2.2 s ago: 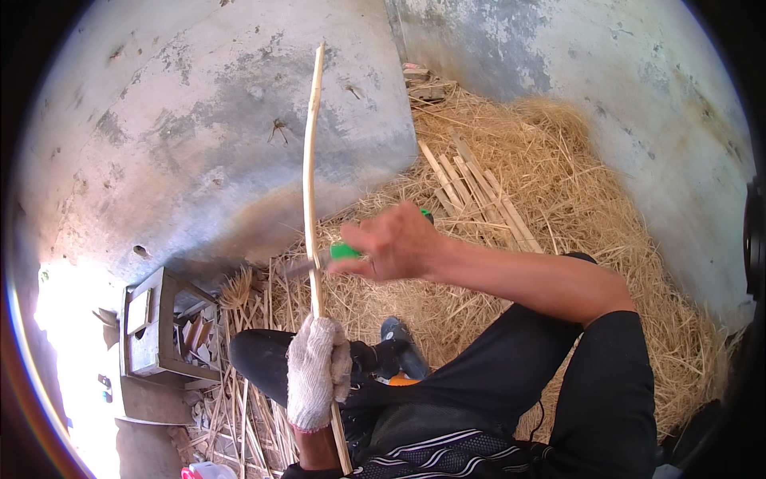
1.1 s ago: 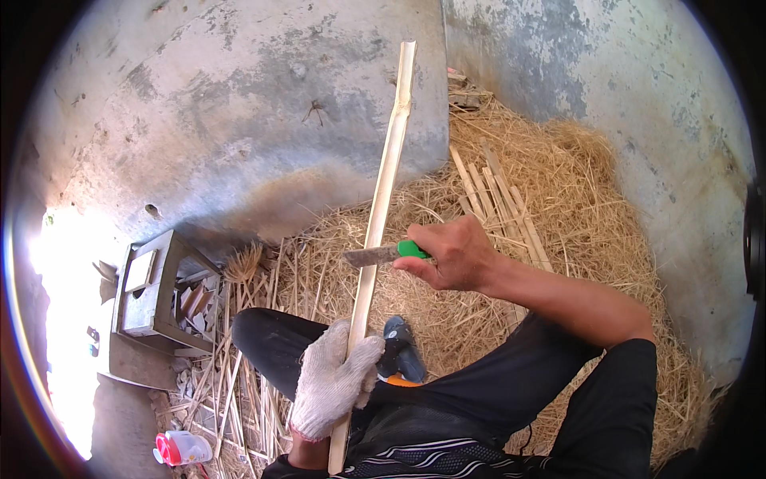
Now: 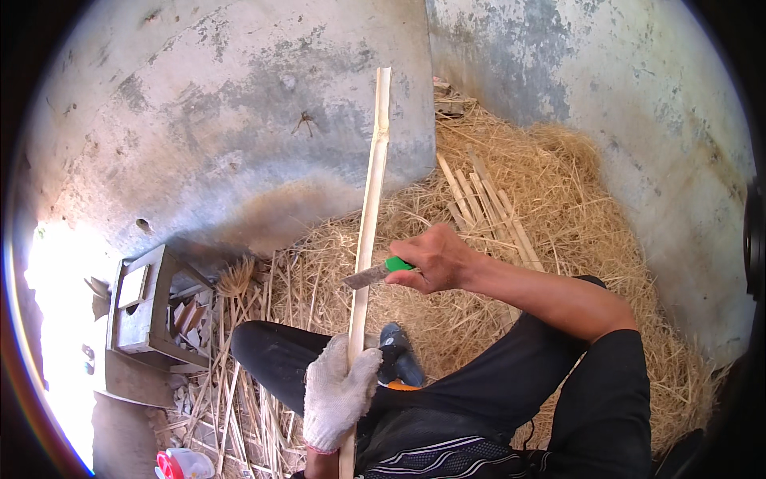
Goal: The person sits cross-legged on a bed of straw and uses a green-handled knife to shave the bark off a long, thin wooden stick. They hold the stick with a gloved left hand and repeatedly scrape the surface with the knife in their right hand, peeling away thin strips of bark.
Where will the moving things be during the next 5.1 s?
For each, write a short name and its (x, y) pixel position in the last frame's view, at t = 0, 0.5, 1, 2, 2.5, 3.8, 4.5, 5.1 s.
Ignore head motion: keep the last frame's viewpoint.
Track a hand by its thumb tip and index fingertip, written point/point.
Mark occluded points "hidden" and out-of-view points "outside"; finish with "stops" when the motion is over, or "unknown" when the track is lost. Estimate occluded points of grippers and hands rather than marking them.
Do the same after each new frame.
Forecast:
long split bamboo stick: (363, 263) (359, 269) (367, 263) (375, 261) (378, 264) (433, 235) (426, 229) (385, 228)
green-handled knife: (396, 265) (390, 251) (418, 156) (416, 234) (422, 165) (476, 161) (476, 164) (434, 208)
left hand: (375, 353)/(373, 349) (370, 344)/(375, 341) (378, 342)/(383, 343) (382, 318)/(388, 327) (391, 333)/(382, 342) (394, 341)/(419, 342) (399, 328)/(412, 325) (375, 312)/(395, 319)
right hand: (387, 285)/(410, 264) (378, 270)/(410, 253) (404, 178)/(428, 188) (408, 249)/(433, 230) (406, 202)/(438, 199) (455, 180)/(431, 184) (446, 171)/(445, 196) (431, 225)/(438, 221)

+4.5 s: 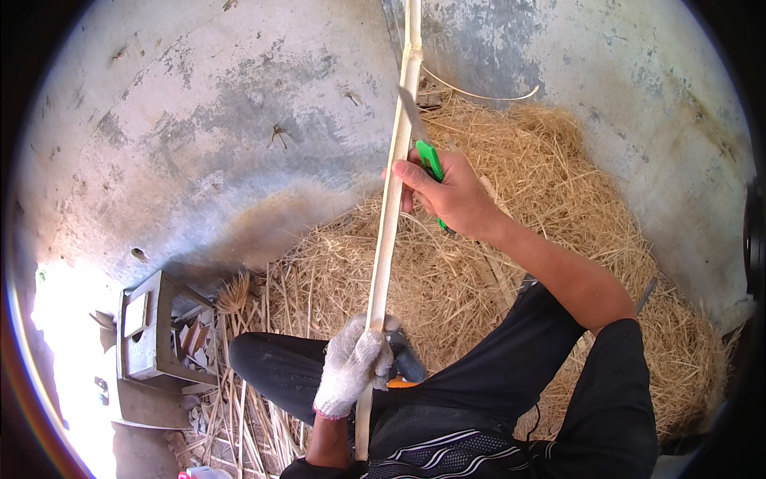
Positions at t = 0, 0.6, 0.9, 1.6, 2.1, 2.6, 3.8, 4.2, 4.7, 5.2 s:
long split bamboo stick: (387, 228) (347, 231) (322, 231) (366, 228) (340, 230) (329, 236) (346, 237) (328, 248) stops
green-handled knife: (427, 156) (390, 205) (366, 284) (398, 173) (376, 280) (394, 150) (375, 294) (358, 228) (371, 298) (395, 194)
left hand: (374, 328)/(390, 323) (344, 314)/(368, 319) (331, 304)/(348, 304) (369, 304)/(383, 298) (356, 307)/(364, 296) (327, 306)/(362, 311) (328, 298)/(363, 312) (323, 301)/(348, 320) (319, 307)/(354, 315) (327, 309)/(360, 318)
right hand: (395, 167)/(401, 192) (386, 223)/(398, 218) (365, 304)/(379, 278) (393, 196)/(403, 194) (368, 306)/(390, 278) (375, 177)/(396, 176) (370, 316)/(395, 288) (364, 244)/(389, 230) (365, 320)/(386, 293) (377, 216)/(400, 213)

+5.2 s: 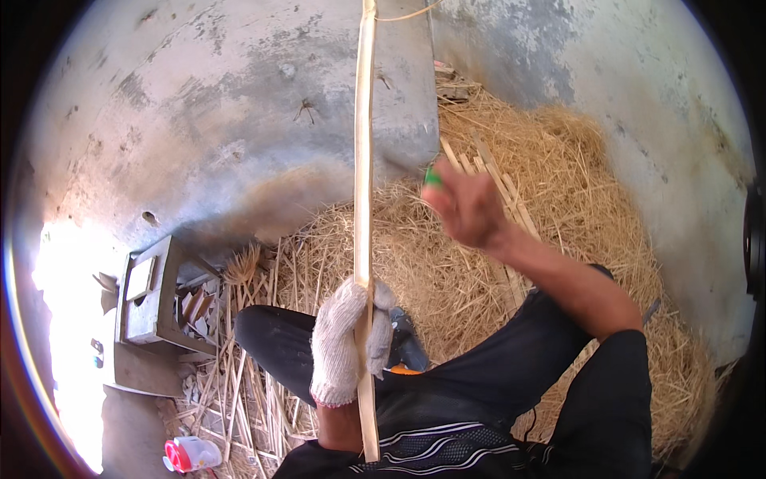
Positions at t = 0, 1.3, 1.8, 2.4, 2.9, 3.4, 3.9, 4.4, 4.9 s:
long split bamboo stick: (363, 222) (378, 204) (360, 207) (406, 196) (353, 189) (358, 187) (435, 209) (395, 174) (481, 224)
green-handled knife: (431, 177) (406, 267) (389, 243) (449, 99) (393, 249) (390, 243) (523, 67) (425, 222) (494, 62)
left hand: (352, 286)/(382, 299) (376, 292)/(388, 300) (369, 278)/(379, 276) (397, 266)/(414, 269) (342, 273)/(357, 261) (366, 276)/(378, 276) (414, 309)/(422, 317) (400, 285)/(406, 284) (439, 325)/(442, 328)
right hand: (413, 197)/(432, 197) (393, 291)/(422, 262) (376, 264)/(408, 244) (452, 113)/(460, 140) (385, 267)/(408, 241) (377, 266)/(405, 235) (518, 74)/(511, 106) (415, 245)/(442, 221) (488, 78)/(493, 109)

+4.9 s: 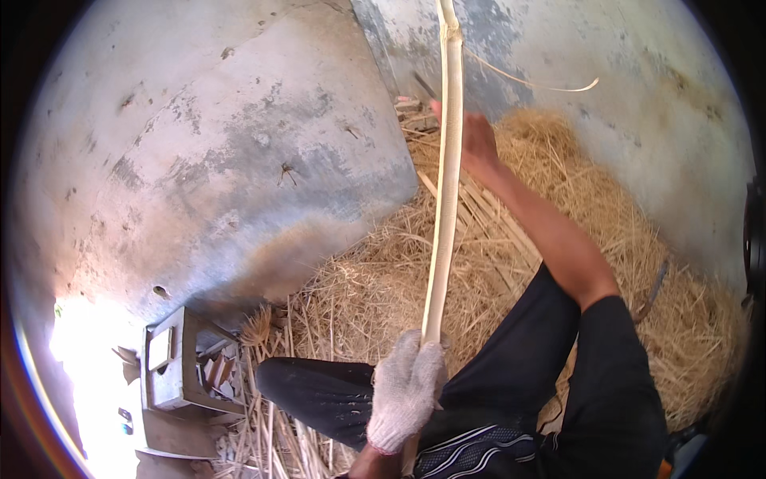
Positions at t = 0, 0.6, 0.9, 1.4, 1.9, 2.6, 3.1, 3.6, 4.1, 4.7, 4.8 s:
long split bamboo stick: (443, 245) (371, 214) (350, 219) (350, 220) (388, 221) (409, 227) (382, 219) (391, 234) (403, 209) (358, 261) (358, 259)
green-handled knife: (432, 96) (401, 223) (379, 216) (448, 133) (412, 191) (447, 116) (409, 194) (420, 136) (462, 138) (414, 176) (423, 193)
left hand: (423, 339)/(429, 342) (379, 299)/(390, 301) (370, 304)/(384, 306) (363, 307)/(377, 308) (388, 327)/(402, 331) (400, 333)/(413, 337) (387, 320)/(398, 321) (402, 333)/(409, 335) (394, 253)/(381, 243) (365, 251)/(374, 255) (361, 249)/(374, 250)
right hand: (429, 112)/(443, 138) (393, 245)/(412, 224) (374, 220)/(399, 208) (441, 143)/(453, 155) (399, 206)/(423, 194) (457, 119)/(453, 152) (401, 212)/(421, 202) (416, 140)/(426, 151) (454, 118)/(466, 154) (411, 189)/(433, 199) (394, 201)/(413, 211)

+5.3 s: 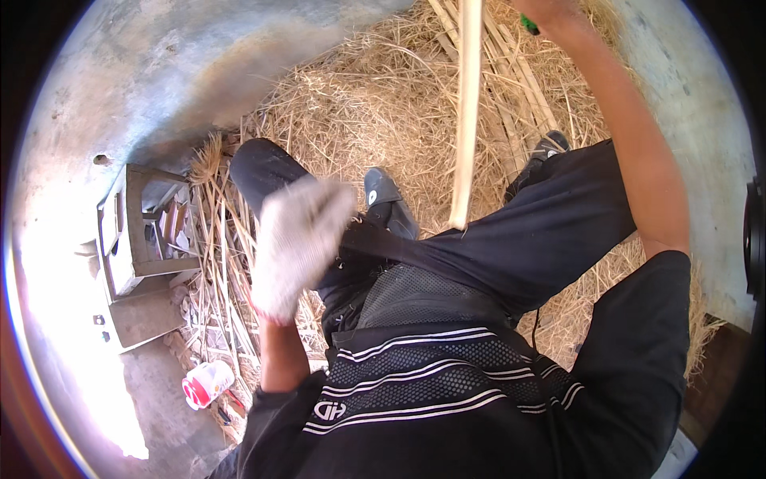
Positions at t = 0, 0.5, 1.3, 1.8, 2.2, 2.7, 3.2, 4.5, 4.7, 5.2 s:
long split bamboo stick: (469, 72) (465, 79) (499, 73) (498, 84) (477, 73) (486, 92) (500, 96) (490, 45) outside outside
green-handled knife: (528, 23) hidden hidden hidden outside hidden hidden outside outside outside
left hand: (351, 196)/(350, 188) (389, 275)/(383, 258) (353, 261)/(359, 250) (303, 236)/(308, 223) (404, 128)/(396, 102) (346, 282)/(358, 252) (351, 286)/(351, 258) (375, 101)/(367, 90) (509, 20)/outside outside

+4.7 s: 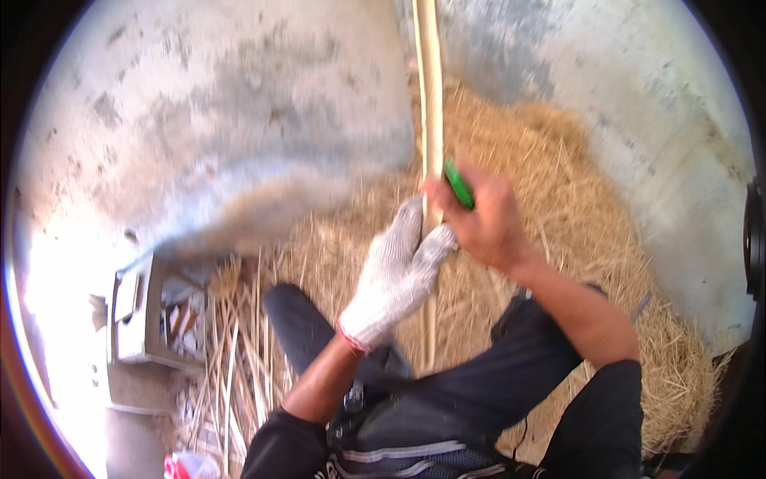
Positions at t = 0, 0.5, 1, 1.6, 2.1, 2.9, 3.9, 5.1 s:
long split bamboo stick: (432, 174) (425, 120) (395, 156) (390, 187) (376, 210) (393, 206) (391, 198) (383, 182)
green-handled knife: (457, 183) (465, 177) (448, 220) (423, 253) (409, 216) (418, 243) (409, 234) (424, 243)
left hand: (450, 233)/(432, 203) (419, 200)/(414, 190) (381, 245)/(402, 245) (389, 263)/(400, 275) (376, 259)/(387, 252) (382, 274)/(398, 284) (359, 277)/(387, 269) (383, 264)/(390, 269)
right hand: (424, 182)/(444, 189) (450, 197)/(466, 179) (432, 251)/(448, 222) (409, 278)/(433, 254) (404, 230)/(429, 222) (401, 251)/(425, 227) (400, 243)/(423, 214) (400, 278)/(425, 237)

